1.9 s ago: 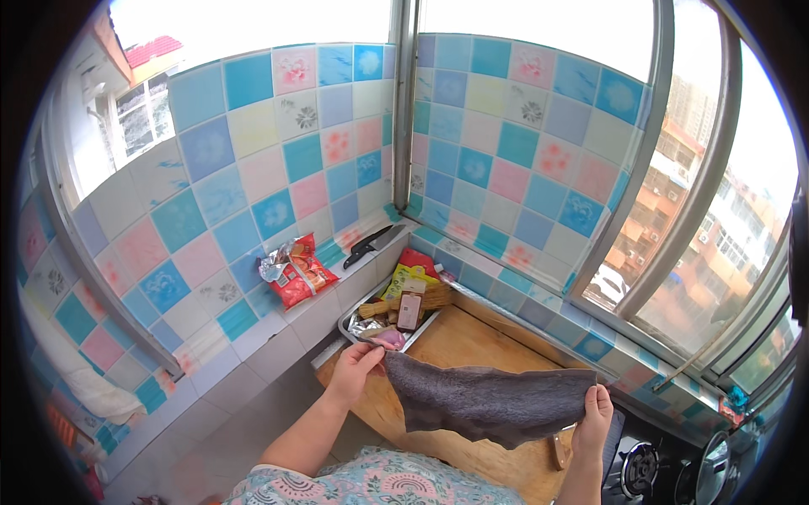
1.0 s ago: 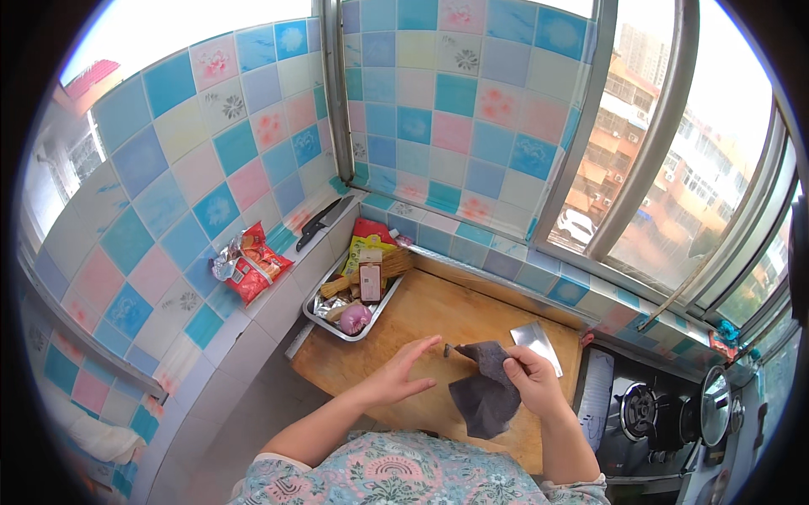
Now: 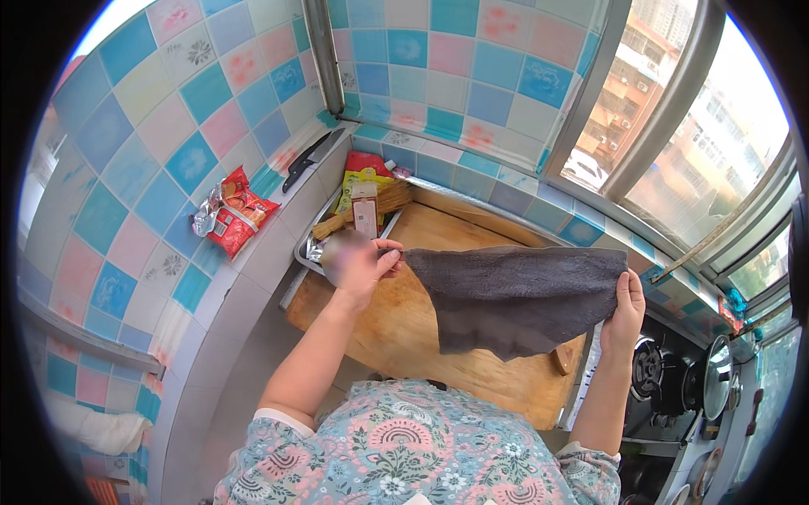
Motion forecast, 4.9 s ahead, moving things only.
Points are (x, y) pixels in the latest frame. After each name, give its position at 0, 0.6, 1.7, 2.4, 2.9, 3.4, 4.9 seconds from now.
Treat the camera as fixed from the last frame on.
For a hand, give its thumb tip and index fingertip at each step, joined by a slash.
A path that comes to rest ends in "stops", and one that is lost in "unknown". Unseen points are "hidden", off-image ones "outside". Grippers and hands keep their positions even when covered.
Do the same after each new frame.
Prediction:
grey cleaning cloth: (518, 298) (510, 305) (531, 318) (541, 326) (547, 333) (529, 320) (501, 340)
left hand: (396, 253)/(398, 248) (389, 265)/(392, 257) (430, 298)/(432, 278) (448, 261)/(456, 263) (450, 261)/(456, 255) (415, 245)/(417, 235) (504, 314)/(513, 323)
right hand: (626, 274)/(617, 267) (612, 297)/(604, 289) (586, 275)/(575, 270) (628, 322)/(618, 310) (636, 335)/(629, 324) (620, 330)/(617, 319) (523, 335)/(522, 325)

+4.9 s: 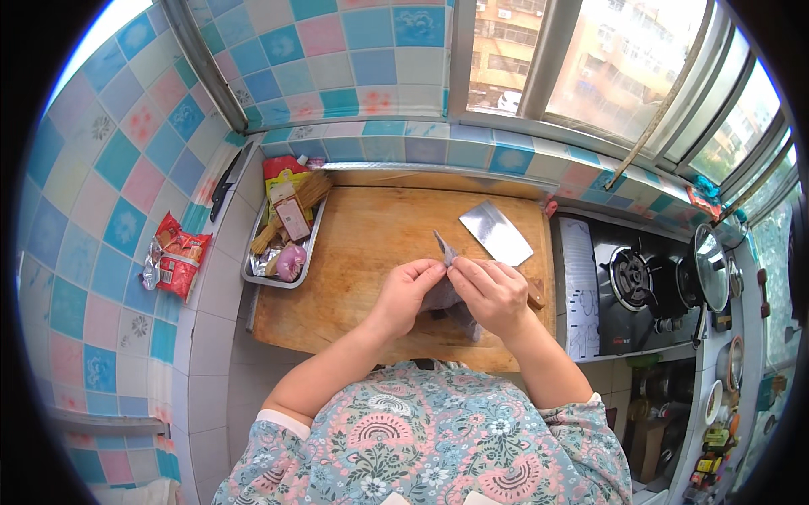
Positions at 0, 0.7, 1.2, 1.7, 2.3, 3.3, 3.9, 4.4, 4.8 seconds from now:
grey cleaning cloth: (445, 293) (406, 273) (399, 272) (392, 273) (377, 259) (406, 268) (451, 340) outside outside
left hand: (440, 265)/(454, 271) (352, 243)/(366, 238) (342, 237)/(356, 231) (334, 244)/(347, 239) (299, 225)/(314, 209) (383, 284)/(390, 283) (436, 347)/(457, 340) outside outside
right hand: (464, 280)/(459, 270) (548, 283)/(538, 293) (534, 298)/(529, 294) (517, 299)/(516, 293) (520, 295)/(519, 294) (501, 366)/(495, 365) (543, 487)/(536, 486) outside outside

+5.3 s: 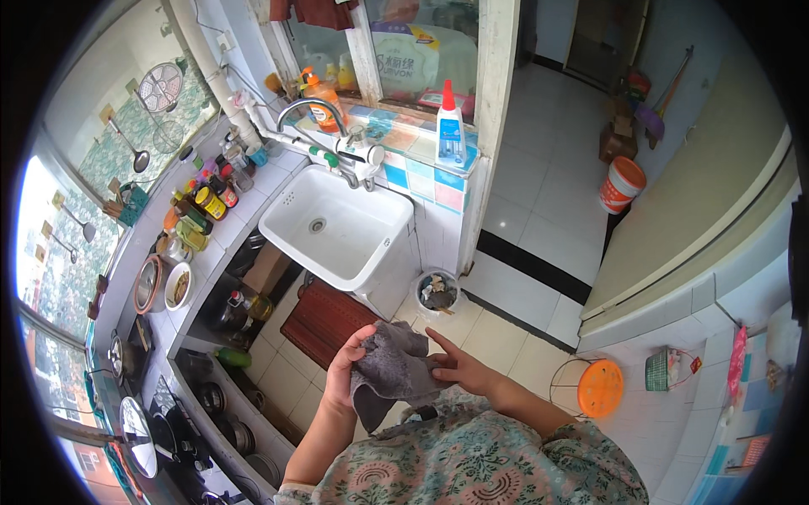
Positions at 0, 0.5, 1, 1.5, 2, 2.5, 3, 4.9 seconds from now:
grey cleaning cloth: (393, 369) (592, 250) (606, 174) (607, 109) (589, 87) (580, 68) (574, 58) (555, 28)
left hand: (364, 351)/(377, 328) (580, 272)/(586, 234) (607, 158)/(609, 156) (594, 85)/(588, 89) (574, 62)/(582, 70) (560, 62)/(561, 64) (566, 43)/(567, 46) (546, 24)/(546, 25)
right hand: (434, 376)/(427, 334) (607, 253)/(600, 239) (613, 187)/(622, 165) (645, 133)/(640, 132) (605, 96)/(599, 99) (596, 65)/(591, 63) (592, 66)/(589, 68) (564, 30)/(563, 31)

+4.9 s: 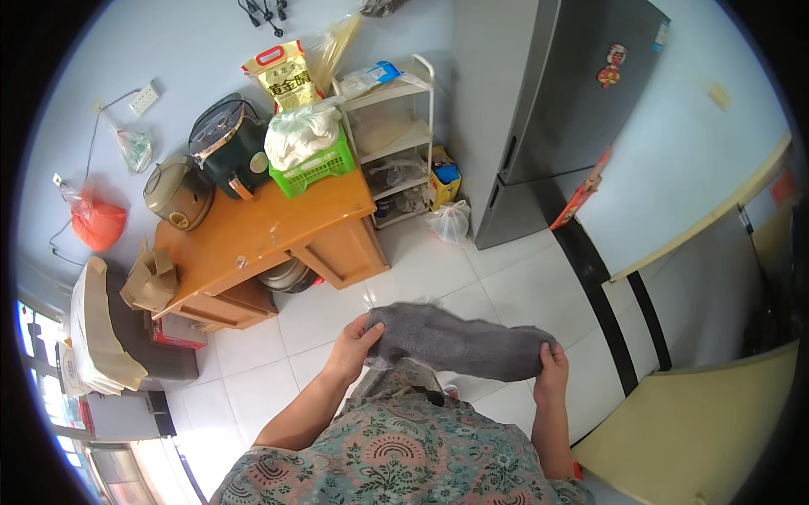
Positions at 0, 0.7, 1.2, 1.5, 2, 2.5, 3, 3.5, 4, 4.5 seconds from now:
grey cleaning cloth: (455, 342) (415, 229) (402, 193) (417, 187) (415, 189) (366, 198) (315, 184) (316, 212) (374, 205) (359, 183)
left hand: (381, 321)/(389, 319) (350, 209)/(359, 209) (333, 199)/(340, 196) (354, 192)/(357, 185) (354, 189)/(359, 189) (303, 219)/(307, 226) (265, 229)/(270, 231) (270, 212)/(272, 214) (374, 200)/(370, 195) (343, 179)/(343, 169)
right hand: (546, 343)/(539, 336) (502, 229)/(497, 228) (468, 184)/(461, 187) (471, 168)/(465, 173) (460, 167)/(456, 174) (424, 170)/(430, 176) (376, 171)/(378, 176) (372, 196)/(372, 200) (405, 202)/(403, 203) (388, 176)/(383, 175)

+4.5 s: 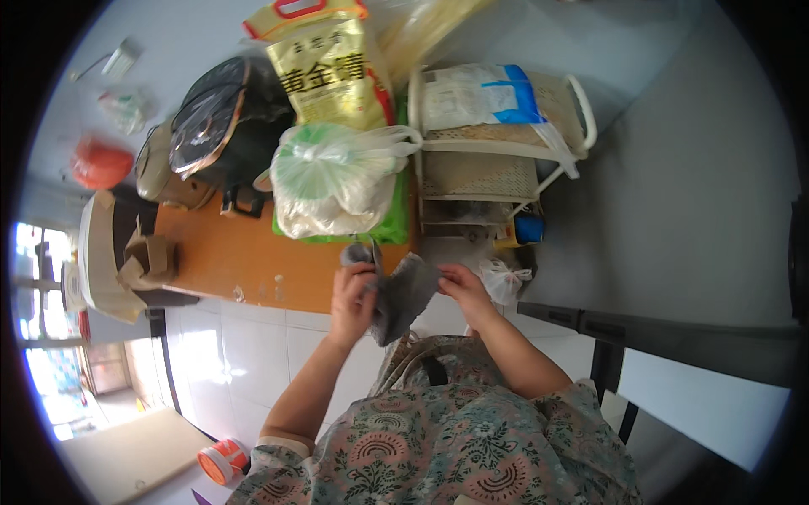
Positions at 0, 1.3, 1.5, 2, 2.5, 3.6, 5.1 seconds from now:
grey cleaning cloth: (396, 293) (511, 250) (502, 244) (518, 239) (494, 265) (161, 355) (142, 357)
black apron with white lettering: hidden hidden hidden hidden (563, 238) (212, 362) (150, 364)
left hand: (370, 290)/(374, 278) (498, 262)/(506, 243) (490, 258)/(497, 241) (496, 256)/(509, 246) (464, 260)/(474, 242) (200, 383)/(160, 352) (149, 384)/(151, 380)
right hand: (442, 283)/(439, 270) (519, 219)/(522, 209) (513, 218)/(513, 203) (541, 208)/(552, 206) (599, 246)/(594, 248) (248, 332)/(250, 334) (147, 350)/(137, 331)

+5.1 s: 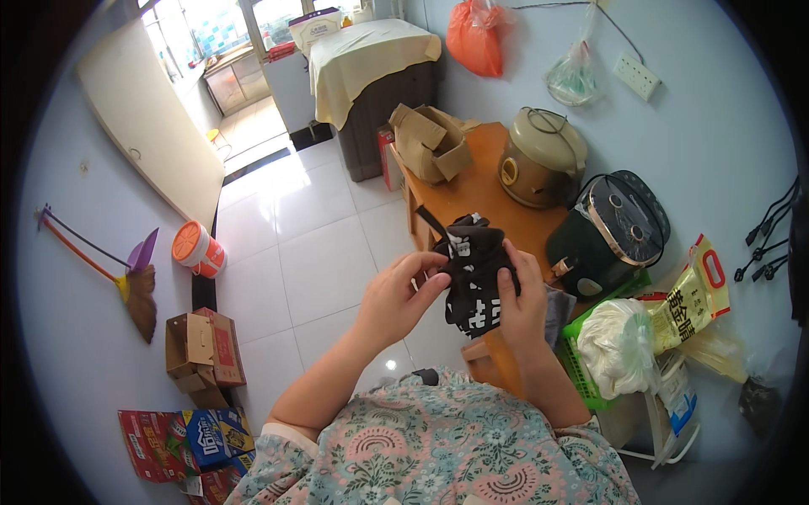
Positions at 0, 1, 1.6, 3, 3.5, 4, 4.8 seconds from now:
black apron with white lettering: (477, 275) (471, 288) (452, 297) (446, 260) (441, 272) (427, 281) (445, 294)
left hand: (443, 276)/(440, 270) (433, 291)/(433, 276) (426, 281)/(430, 295) (427, 310)/(393, 245) (401, 276)/(375, 242) (383, 270)/(371, 243) (420, 291)/(437, 278)
right hand: (498, 271)/(505, 244) (476, 295)/(486, 262) (474, 289)/(464, 278) (481, 268)/(467, 256) (502, 267)/(485, 263) (516, 293)/(470, 272) (456, 304)/(442, 258)

